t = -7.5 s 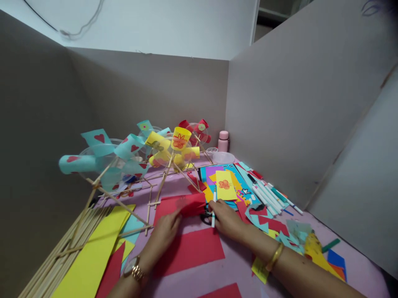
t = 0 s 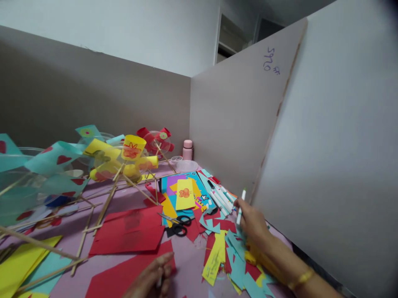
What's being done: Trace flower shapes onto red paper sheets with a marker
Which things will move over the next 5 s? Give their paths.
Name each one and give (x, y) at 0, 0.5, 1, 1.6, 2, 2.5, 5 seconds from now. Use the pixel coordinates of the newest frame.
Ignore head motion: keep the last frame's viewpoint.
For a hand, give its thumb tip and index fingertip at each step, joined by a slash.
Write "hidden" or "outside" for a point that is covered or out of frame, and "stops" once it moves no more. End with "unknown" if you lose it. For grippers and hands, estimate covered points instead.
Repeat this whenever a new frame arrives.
green-tipped white marker: (241, 208) (232, 201) (194, 296) outside outside outside (198, 264)
right hand: (238, 213)/(232, 211) (226, 207)/(224, 207) (187, 284)/(173, 292) (185, 292)/outside outside outside (191, 280)/(181, 260)

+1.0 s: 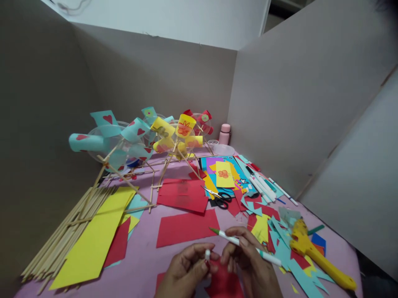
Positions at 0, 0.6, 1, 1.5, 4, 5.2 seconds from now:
green-tipped white marker: (246, 247) (241, 252) (238, 261) (233, 262) (241, 228) (212, 190)
small white marker cap: (208, 255) (195, 248) (196, 249) (199, 255) hidden hidden
left hand: (213, 261)/(211, 249) (198, 249)/(197, 247) (199, 248)/(196, 248) (202, 255)/(201, 262) unknown
right hand: (240, 237)/(226, 239) (238, 241)/(229, 252) (233, 252)/(223, 261) (226, 252)/(219, 265) (234, 238)/(225, 221) (206, 194)/(200, 192)

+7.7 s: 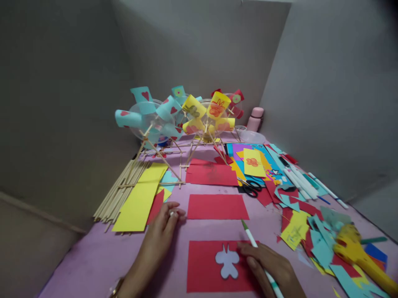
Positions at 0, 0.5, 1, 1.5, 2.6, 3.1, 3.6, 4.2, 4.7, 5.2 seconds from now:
green-tipped white marker: (261, 261) (265, 260) (268, 258) (256, 274) (254, 276) (255, 269) (257, 280) (258, 279) (258, 278) (267, 262)
small white marker cap: (173, 214) (177, 199) (179, 197) stops
white flower-shaped paper stencil: (228, 262) (228, 262) (228, 262) (232, 255) (229, 257) (231, 258) (231, 261) (230, 257) (232, 257) (234, 257)
left hand: (181, 211)/(181, 209) (181, 200)/(184, 191) (191, 211)/(196, 202) (223, 279)/(230, 264) (220, 274)/(227, 273) (220, 270)/(233, 256) (221, 269)/(231, 249) (228, 287)/(234, 269) (226, 271)/(234, 266) (225, 264)/(235, 259)

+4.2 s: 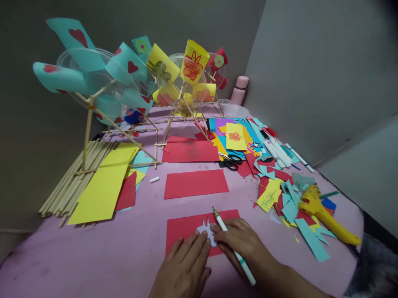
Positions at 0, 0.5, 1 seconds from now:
green-tipped white marker: (233, 246) (234, 245) (242, 231)
left hand: (205, 259)/(212, 241) (203, 245)/(212, 239) (203, 239)/(213, 232)
right hand: (221, 238)/(212, 240) (220, 237)/(214, 240) (229, 227)/(218, 229)

